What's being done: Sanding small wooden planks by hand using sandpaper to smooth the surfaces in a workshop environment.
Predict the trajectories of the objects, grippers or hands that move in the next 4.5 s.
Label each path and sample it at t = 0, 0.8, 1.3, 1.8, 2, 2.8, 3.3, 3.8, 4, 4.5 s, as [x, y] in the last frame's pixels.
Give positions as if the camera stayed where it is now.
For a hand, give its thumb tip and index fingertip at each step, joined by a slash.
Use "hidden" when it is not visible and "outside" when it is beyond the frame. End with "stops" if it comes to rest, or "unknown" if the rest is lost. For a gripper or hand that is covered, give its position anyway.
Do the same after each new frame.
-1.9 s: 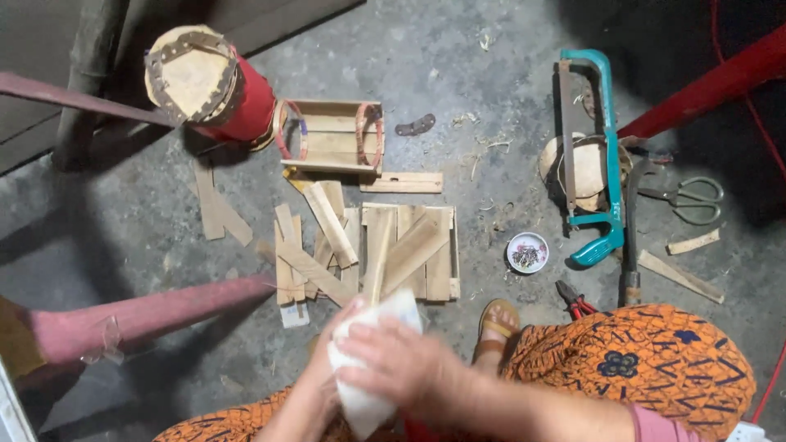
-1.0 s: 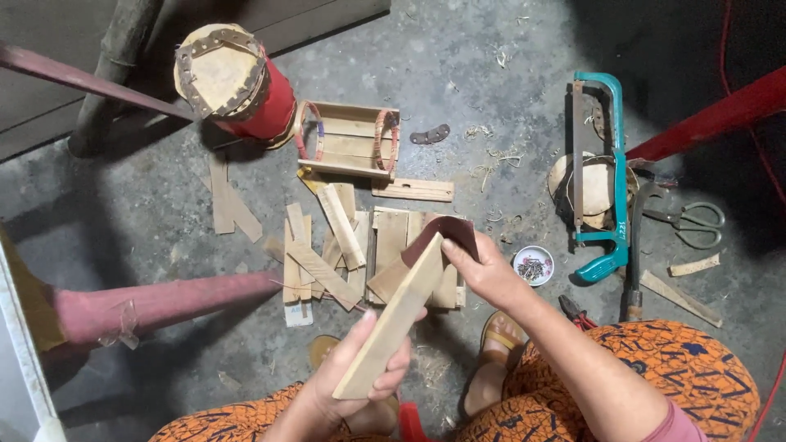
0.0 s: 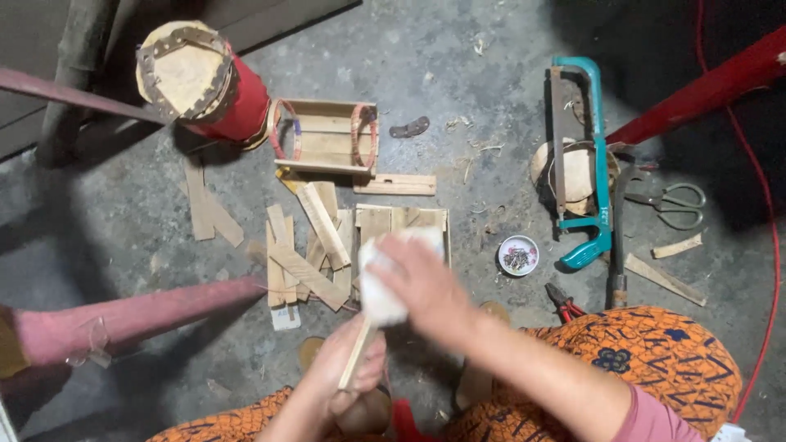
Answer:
wide pale wooden plank: [367, 329] [377, 285] [373, 307] [385, 321] [380, 302] [362, 295] [368, 341] [360, 283] [367, 318] [368, 278]
maroon sandpaper with white backing: [395, 273] [365, 355] [426, 229] [422, 239] [430, 231] [416, 226] [406, 282] [370, 339] [402, 262] [362, 344]
left hand: [370, 313]/[387, 326] [367, 313]/[378, 323] [383, 326]/[383, 301] [381, 348]/[411, 332] [342, 313]/[404, 333] [341, 318]/[378, 310] [365, 326]/[378, 328] [354, 319]/[371, 305] [358, 325]/[382, 325] [358, 320]/[380, 321]
right hand: [372, 258]/[365, 261] [397, 311]/[355, 300] [418, 241]/[405, 237] [401, 256]/[396, 249] [415, 242]/[408, 232] [454, 251]/[408, 204] [376, 309]/[355, 314] [372, 342]/[357, 316] [410, 276]/[375, 249] [341, 349]/[381, 381]

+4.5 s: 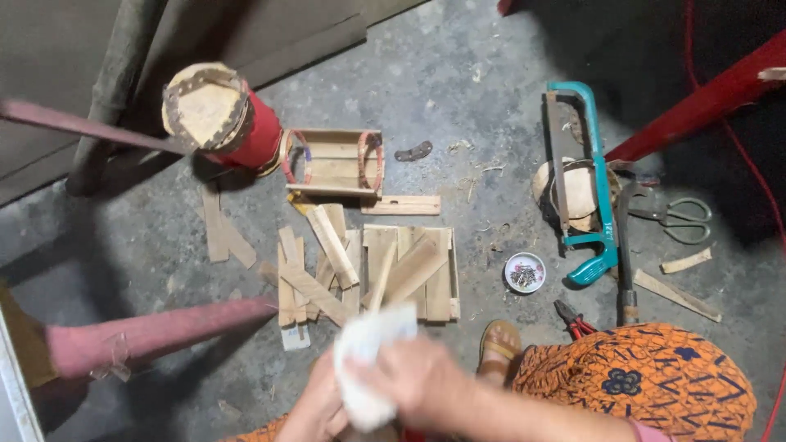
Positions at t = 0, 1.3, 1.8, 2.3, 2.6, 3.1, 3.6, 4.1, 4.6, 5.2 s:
wide pale wooden plank: [377, 295] [379, 320] [384, 327] [380, 335] [363, 341] [373, 312] [372, 371] [374, 301] [389, 290] [377, 339]
maroon sandpaper with white backing: [371, 359] [413, 288] [443, 236] [424, 263] [397, 308] [367, 381] [394, 307] [366, 374] [377, 354] [441, 243]
left hand: [368, 336]/[390, 337] [375, 357]/[373, 310] [376, 372]/[375, 316] [335, 339]/[390, 336] [354, 340]/[380, 312] [364, 343]/[376, 334] [369, 344]/[390, 328] [367, 347]/[384, 326] [368, 357]/[377, 342] [359, 348]/[374, 326]
right hand: [351, 363]/[390, 396] [402, 280]/[405, 286] [465, 261]/[430, 221] [393, 300]/[396, 253] [379, 318]/[380, 288] [361, 417]/[337, 414] [372, 326]/[360, 310] [357, 411]/[334, 397] [370, 371]/[348, 357] [456, 266]/[425, 218]

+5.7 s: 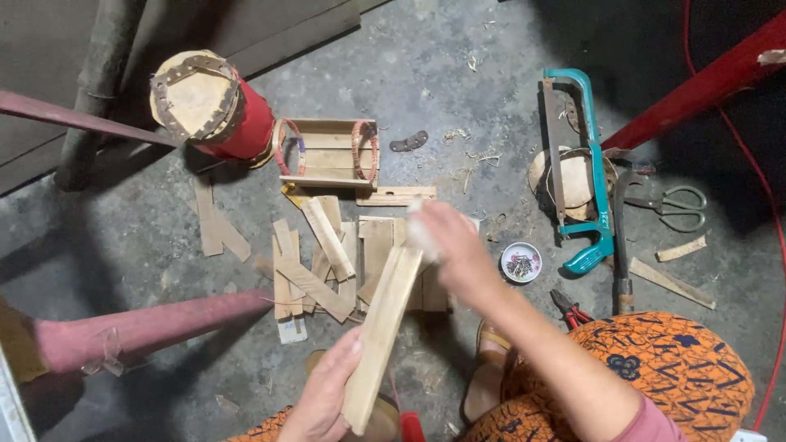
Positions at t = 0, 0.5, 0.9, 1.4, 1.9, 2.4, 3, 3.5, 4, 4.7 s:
wide pale wooden plank: [383, 336] [389, 303] [381, 262] [406, 258] [354, 256] [431, 218] [460, 222] [511, 218] stops
maroon sandpaper with white backing: [427, 233] [447, 221] [455, 200] [482, 203] [452, 190] [532, 173] [579, 182] [650, 199] [645, 228] [649, 218]
left hand: [361, 345]/[380, 328] [334, 320]/[360, 318] [368, 389]/[358, 384] [361, 383]/[352, 372] [335, 366]/[331, 371] [359, 368]/[353, 372] [354, 368]/[349, 367] [352, 368]/[347, 365] [358, 374]/[346, 352] [378, 373]/[389, 378]
right hand: [447, 258]/[414, 203] [421, 240]/[421, 230] [436, 227]/[438, 213] [460, 227]/[456, 211] [417, 215]/[409, 215] [492, 202]/[513, 176] [517, 201]/[549, 172] [595, 211]/[634, 186] [600, 219]/[640, 194] [601, 220]/[642, 186]

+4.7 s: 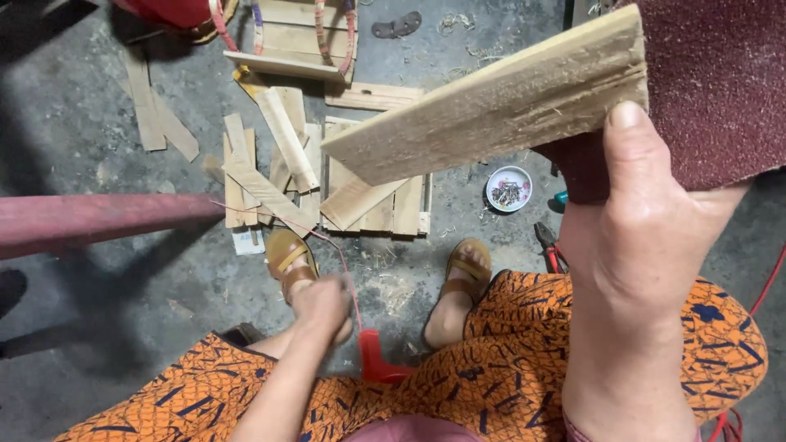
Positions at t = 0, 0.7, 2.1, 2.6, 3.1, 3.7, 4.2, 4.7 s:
wide pale wooden plank: [491, 104] [560, 131] [349, 272] [354, 259] [364, 283] [339, 269] [328, 256] [357, 275]
maroon sandpaper with white backing: [703, 98] [780, 119] [416, 183] [327, 326] [374, 207] [370, 239] [337, 313] [383, 199]
left hand: [334, 292]/[345, 298] [354, 248]/[356, 247] [351, 290]/[371, 279] [331, 275]/[354, 279] [347, 291]/[359, 284] [319, 288]/[329, 264] [310, 282]/[321, 267] [328, 293]/[343, 273]
right hand: [623, 104]/[709, 38] [694, 136]/outside [422, 216]/[409, 181] [340, 290]/[313, 272] [364, 213]/[354, 195] [369, 258]/[338, 239] [334, 317]/[312, 303] [377, 203]/[376, 173]

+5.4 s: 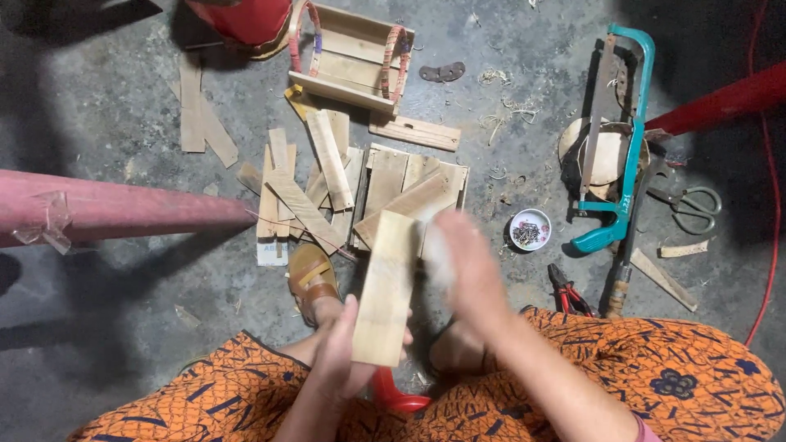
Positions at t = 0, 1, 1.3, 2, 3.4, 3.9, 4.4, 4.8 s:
wide pale wooden plank: [386, 289] [378, 283] [382, 281] [393, 305] [371, 321] [379, 326] [379, 316] [368, 321]
maroon sandpaper with white backing: [437, 252] [394, 336] [400, 321] [407, 305] [398, 325] [435, 235] [417, 266] [392, 308]
left hand: [349, 296]/[397, 303] [352, 300]/[385, 296] [354, 307]/[377, 299] [364, 313]/[396, 321] [342, 304]/[398, 299] [360, 300]/[408, 329] [367, 307]/[395, 303] [336, 302]/[391, 309]
right hand: [438, 244]/[421, 237] [397, 336]/[374, 317] [403, 316]/[381, 299] [422, 291]/[397, 301] [407, 317]/[370, 312] [437, 236]/[425, 206] [410, 273]/[400, 246] [406, 310]/[363, 301]

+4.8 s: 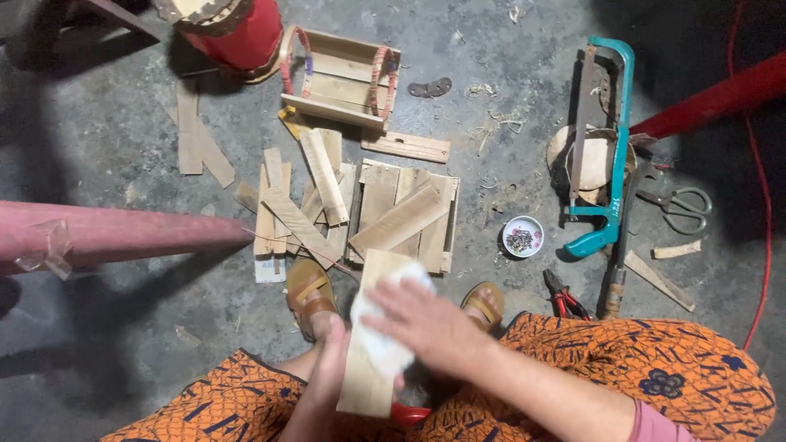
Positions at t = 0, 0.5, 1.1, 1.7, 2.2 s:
wide pale wooden plank: [368, 334] [387, 337] [383, 296] [371, 296] [420, 298]
maroon sandpaper with white backing: [391, 319] [416, 262] [370, 370] [391, 342] [438, 368]
left hand: [336, 316]/[390, 321] [361, 323]/[415, 356] [358, 306]/[409, 303] [365, 318]/[390, 294] [400, 385]/[420, 385]
right hand: [405, 322]/[361, 313] [439, 276]/[395, 240] [378, 383]/[356, 337] [405, 314]/[385, 294] [370, 351]/[369, 343]

